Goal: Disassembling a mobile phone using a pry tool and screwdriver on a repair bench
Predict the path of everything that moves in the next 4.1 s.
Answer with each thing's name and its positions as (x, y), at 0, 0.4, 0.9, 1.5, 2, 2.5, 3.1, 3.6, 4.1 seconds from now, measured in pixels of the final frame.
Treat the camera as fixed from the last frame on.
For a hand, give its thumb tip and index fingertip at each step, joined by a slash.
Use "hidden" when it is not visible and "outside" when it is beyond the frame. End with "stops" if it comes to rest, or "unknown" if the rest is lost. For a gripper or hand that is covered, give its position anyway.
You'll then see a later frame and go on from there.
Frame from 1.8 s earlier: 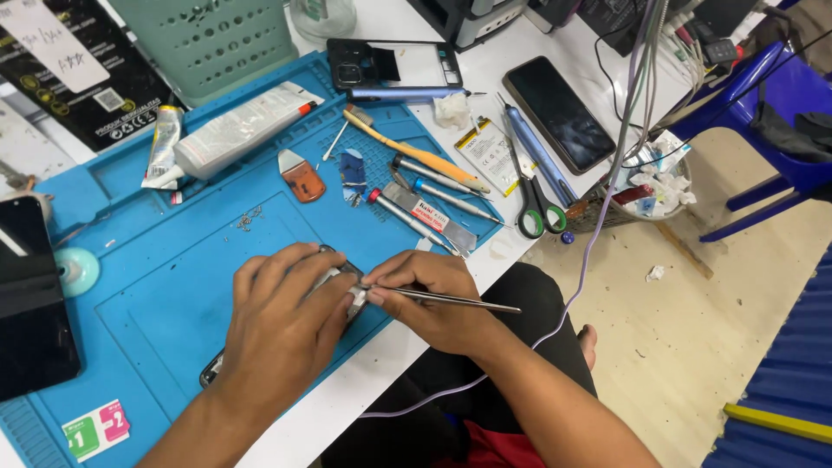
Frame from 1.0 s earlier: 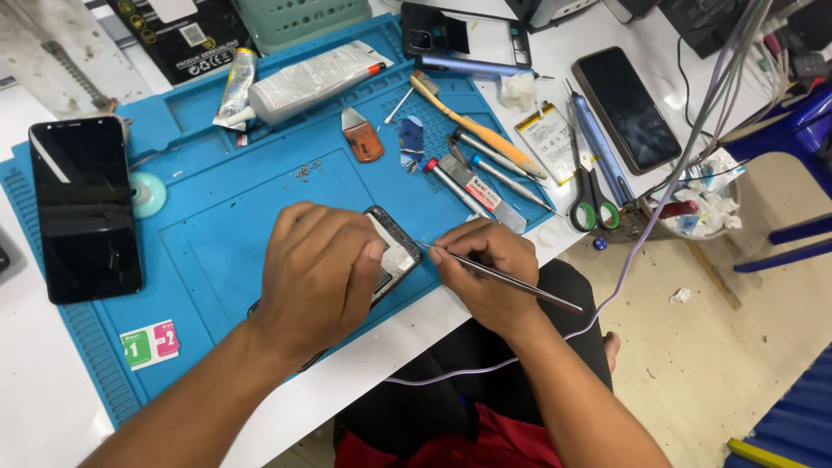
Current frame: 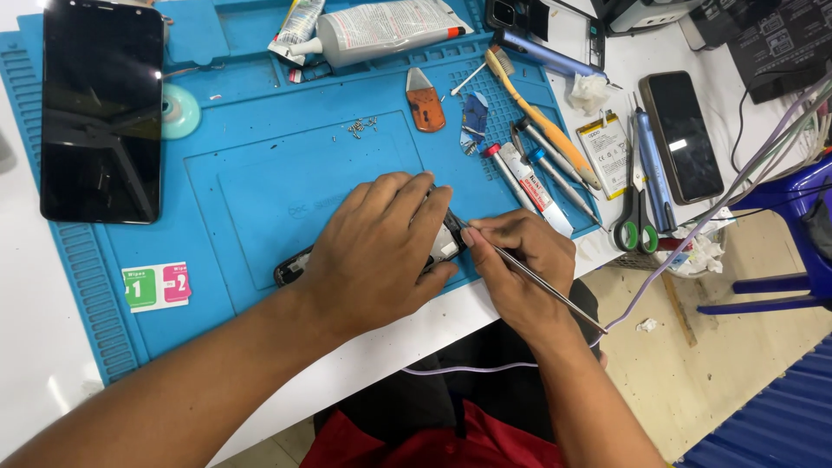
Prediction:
metal tweezers: (536, 278) (555, 282) (543, 285) (532, 276) (544, 278) (530, 272) (543, 270) (535, 254) (536, 273)
right hand: (468, 233)/(480, 240) (484, 239)/(496, 247) (474, 240)/(488, 248) (465, 233)/(479, 239) (473, 238)/(488, 246) (462, 228)/(473, 233) (472, 235)/(487, 242) (467, 220)/(476, 225) (467, 230)/(480, 239)

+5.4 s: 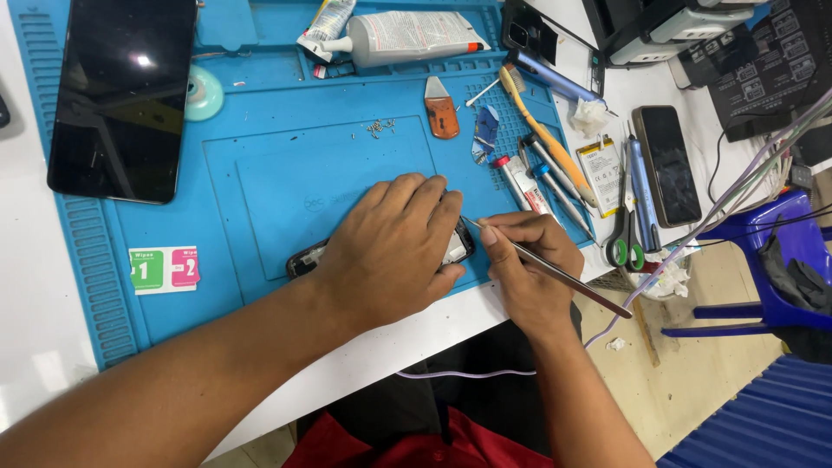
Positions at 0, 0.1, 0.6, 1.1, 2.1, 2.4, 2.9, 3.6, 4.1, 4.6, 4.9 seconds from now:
metal tweezers: (551, 269) (551, 271) (541, 255) (546, 270) (540, 262) (547, 261) (537, 257) (549, 265) (541, 275) (537, 280) (537, 260)
left hand: (462, 272)/(454, 198) (462, 271)/(456, 198) (462, 267)/(458, 198) (462, 269)/(455, 199) (460, 193)/(445, 157) (403, 109)/(428, 147) (395, 102)/(425, 141) (397, 105)/(424, 141) (429, 170)/(441, 164) (438, 181)/(449, 165) (439, 183)/(449, 166)
right hand: (488, 229)/(499, 238) (484, 230)/(493, 237) (474, 218)/(483, 224) (481, 231)/(488, 235) (475, 219)/(484, 224) (483, 219)/(496, 225) (486, 225)/(512, 224) (489, 227)/(510, 223) (480, 231)/(495, 234) (474, 231)/(487, 239) (481, 222)/(492, 221)

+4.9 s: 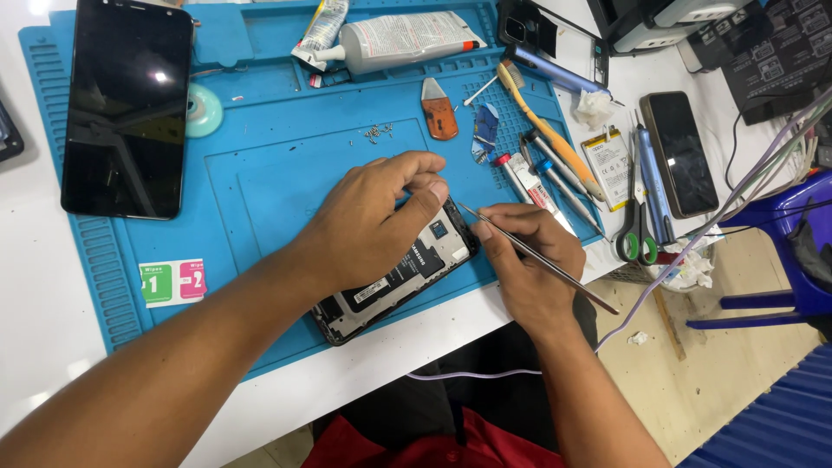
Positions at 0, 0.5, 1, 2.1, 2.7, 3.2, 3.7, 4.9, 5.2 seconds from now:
metal tweezers: (541, 260) (549, 277) (549, 265) (550, 269) (541, 269) (551, 273) (543, 271) (539, 255) (551, 264)
right hand: (483, 224)/(493, 221) (485, 235)/(498, 238) (484, 225)/(498, 229) (483, 228)/(496, 234) (473, 226)/(489, 231) (484, 231)/(497, 235) (477, 230)/(492, 235) (474, 219)/(486, 221) (485, 228)/(497, 232)

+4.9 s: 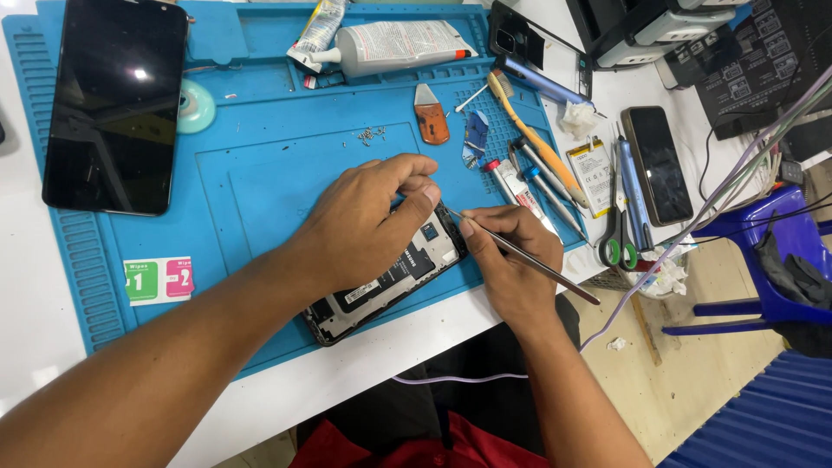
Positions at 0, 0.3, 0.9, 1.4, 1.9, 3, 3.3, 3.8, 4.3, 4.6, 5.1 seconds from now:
left hand: (428, 189)/(436, 174) (429, 199)/(442, 179) (432, 200)/(439, 178) (431, 199)/(438, 178) (432, 198)/(439, 177) (446, 205)/(436, 222) (465, 363)/(426, 340) (449, 269)/(437, 202) (452, 277)/(438, 203) stops

